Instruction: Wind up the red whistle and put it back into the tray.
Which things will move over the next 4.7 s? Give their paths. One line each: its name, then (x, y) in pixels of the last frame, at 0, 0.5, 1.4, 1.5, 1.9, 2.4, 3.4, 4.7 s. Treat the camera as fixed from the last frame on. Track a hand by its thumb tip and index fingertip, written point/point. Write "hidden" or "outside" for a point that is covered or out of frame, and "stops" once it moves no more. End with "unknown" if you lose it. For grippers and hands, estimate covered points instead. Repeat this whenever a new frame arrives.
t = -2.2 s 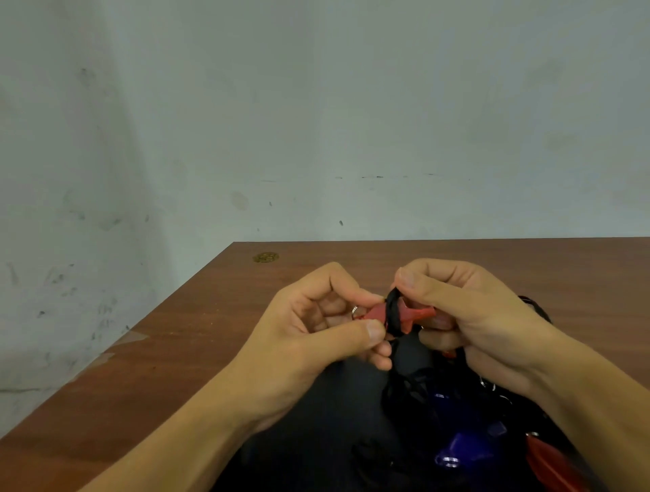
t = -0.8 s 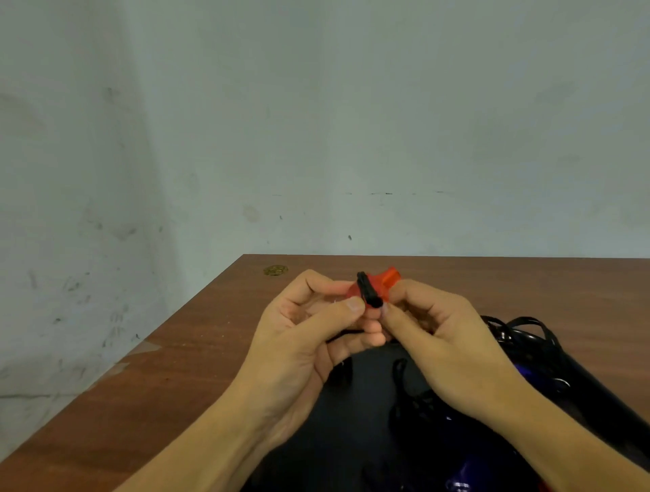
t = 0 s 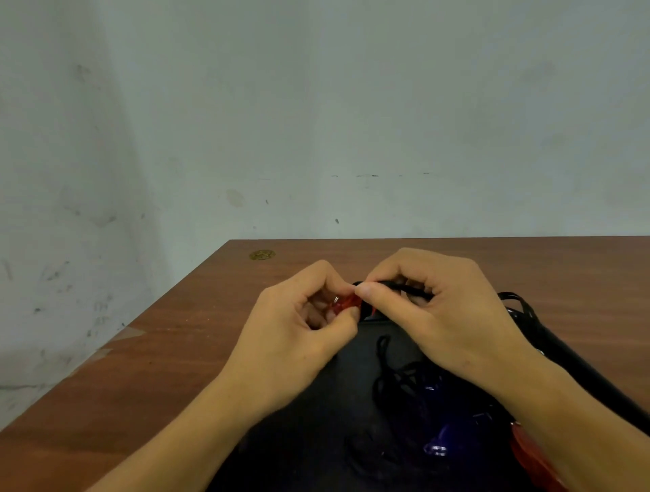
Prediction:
red whistle with black lanyard: (360, 303) (378, 309) (330, 267) (328, 267) (331, 273) (347, 284) (336, 282) (342, 286)
left hand: (359, 308)/(355, 305) (365, 325)/(362, 309) (326, 281)/(319, 276) (320, 279)/(315, 273) (327, 281)/(318, 279) (347, 296)/(345, 290) (339, 281)/(322, 285) (344, 286)/(328, 294)
right hand: (360, 289)/(357, 294) (383, 274)/(385, 290) (360, 305)/(350, 310) (360, 301)/(355, 308) (361, 296)/(371, 305) (370, 277)/(359, 276) (357, 289)/(336, 266) (359, 285)/(355, 278)

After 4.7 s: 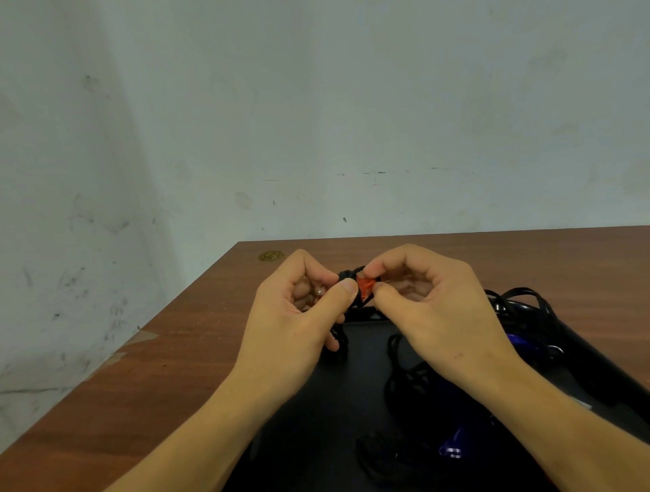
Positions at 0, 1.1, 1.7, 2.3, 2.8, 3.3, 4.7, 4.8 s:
left hand: (352, 286)/(337, 293) (349, 280)/(332, 288) (351, 280)/(336, 294) (340, 280)/(324, 290) (341, 279)/(324, 287) (341, 282)/(332, 294) (331, 277)/(349, 262) (330, 279)/(350, 262)
right hand: (367, 284)/(363, 277) (368, 280)/(356, 276) (368, 289)/(357, 280) (370, 282)/(352, 277) (365, 268)/(355, 277) (372, 263)/(360, 278) (363, 290)/(348, 241) (378, 280)/(366, 224)

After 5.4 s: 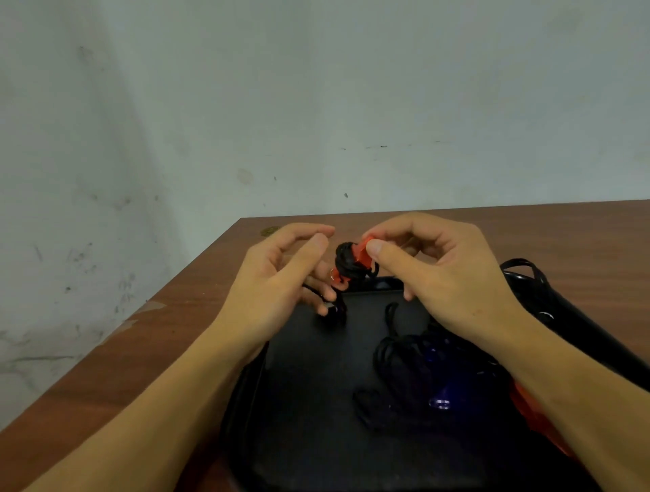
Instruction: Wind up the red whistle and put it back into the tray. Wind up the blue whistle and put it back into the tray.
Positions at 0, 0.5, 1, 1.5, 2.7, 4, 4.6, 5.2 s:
red whistle with black lanyard: (353, 261) (323, 296) (323, 406) (326, 404) (309, 417) stops
blue whistle with black lanyard: (449, 395) (449, 395) (449, 395) (449, 395) (484, 375) (549, 264) (584, 113) outside
left hand: (324, 239)/(335, 234) (311, 248)/(318, 260) (313, 254)/(323, 269) (317, 258)/(326, 274) (398, 254)/(400, 269) (449, 134)/(479, 167) (615, 39)/(540, 134) outside/(427, 22)
right hand: (370, 245)/(363, 241) (329, 260)/(330, 251) (330, 362)/(324, 366) (325, 357)/(319, 360) (416, 252)/(416, 255) (518, 211)/(516, 152) (552, 102)/(560, 68) (505, 68)/(479, 148)

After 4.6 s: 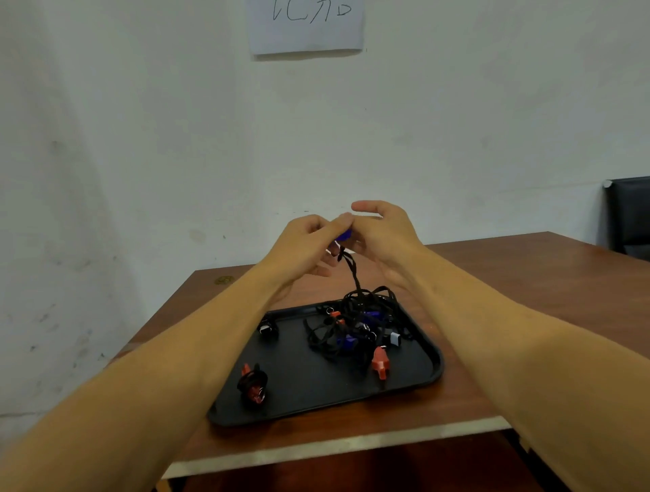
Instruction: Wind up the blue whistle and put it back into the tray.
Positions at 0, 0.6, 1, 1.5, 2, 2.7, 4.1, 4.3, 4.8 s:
blue whistle with black lanyard: (343, 234) (270, 192) (247, 181) (269, 222) (259, 222) (262, 225) (295, 289) (292, 285) (276, 277)
left hand: (348, 211)/(344, 235) (268, 183)/(288, 200) (246, 173)/(261, 190) (259, 213)/(266, 223) (254, 233)/(268, 251) (252, 228)/(259, 248) (281, 288)/(294, 291) (279, 287)/(293, 287) (267, 279)/(276, 281)
right hand: (343, 224)/(351, 206) (314, 221)/(309, 248) (331, 214)/(323, 233) (282, 225)/(267, 223) (288, 220)/(273, 230) (268, 253)/(263, 262) (285, 267)/(295, 289) (288, 270)/(292, 286) (286, 288)/(277, 292)

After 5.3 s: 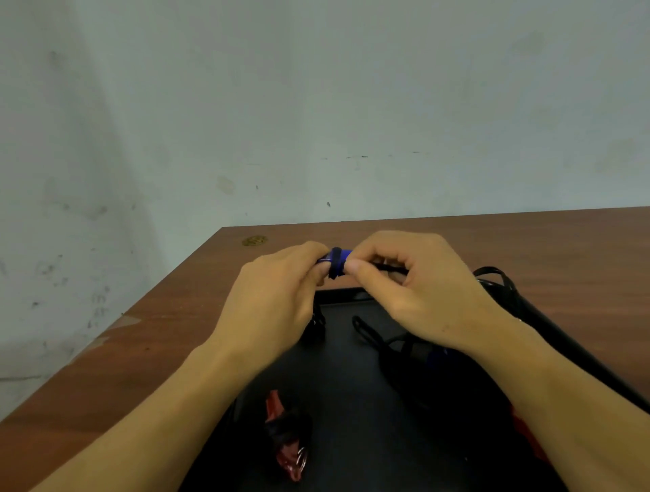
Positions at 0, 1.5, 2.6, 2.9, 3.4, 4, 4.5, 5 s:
blue whistle with black lanyard: (339, 261) (328, 254) (348, 257) (334, 251) (350, 280) (379, 298) (374, 287) (359, 268)
left hand: (325, 264)/(331, 261) (311, 256)/(308, 261) (325, 261)/(338, 263) (314, 256)/(322, 264) (335, 280)/(333, 284) (351, 295)/(362, 297) (345, 283)/(362, 285) (331, 270)/(350, 268)
right hand: (350, 263)/(342, 273) (345, 278)/(334, 284) (359, 258)/(357, 294) (341, 286)/(348, 306) (366, 255)/(366, 277) (373, 261)/(376, 282) (367, 255)/(366, 267) (353, 289)/(345, 294)

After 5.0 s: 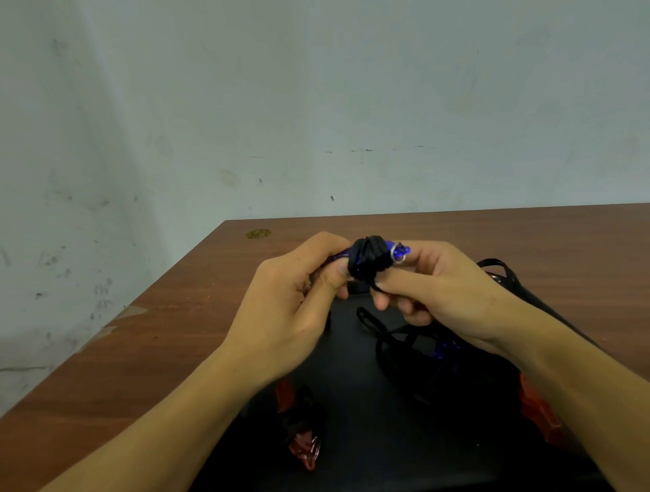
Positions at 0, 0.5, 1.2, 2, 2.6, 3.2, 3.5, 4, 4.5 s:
blue whistle with black lanyard: (372, 257) (363, 247) (346, 259) (348, 257) (344, 252) (329, 261) (346, 257) (344, 258) (333, 253)
left hand: (344, 257)/(363, 256) (344, 253)/(347, 267) (348, 265)/(334, 271) (360, 264)/(371, 249) (352, 256)/(370, 249) (356, 243)/(355, 272) (337, 236)/(345, 282) (331, 229)/(345, 280) (316, 221)/(361, 230)
right hand: (364, 277)/(357, 282) (363, 285)/(358, 226) (359, 261)/(342, 242) (365, 259)/(339, 249) (362, 248)/(344, 241) (355, 253)/(343, 244) (356, 250)/(348, 255) (354, 245)/(345, 242) (345, 247)/(326, 252)

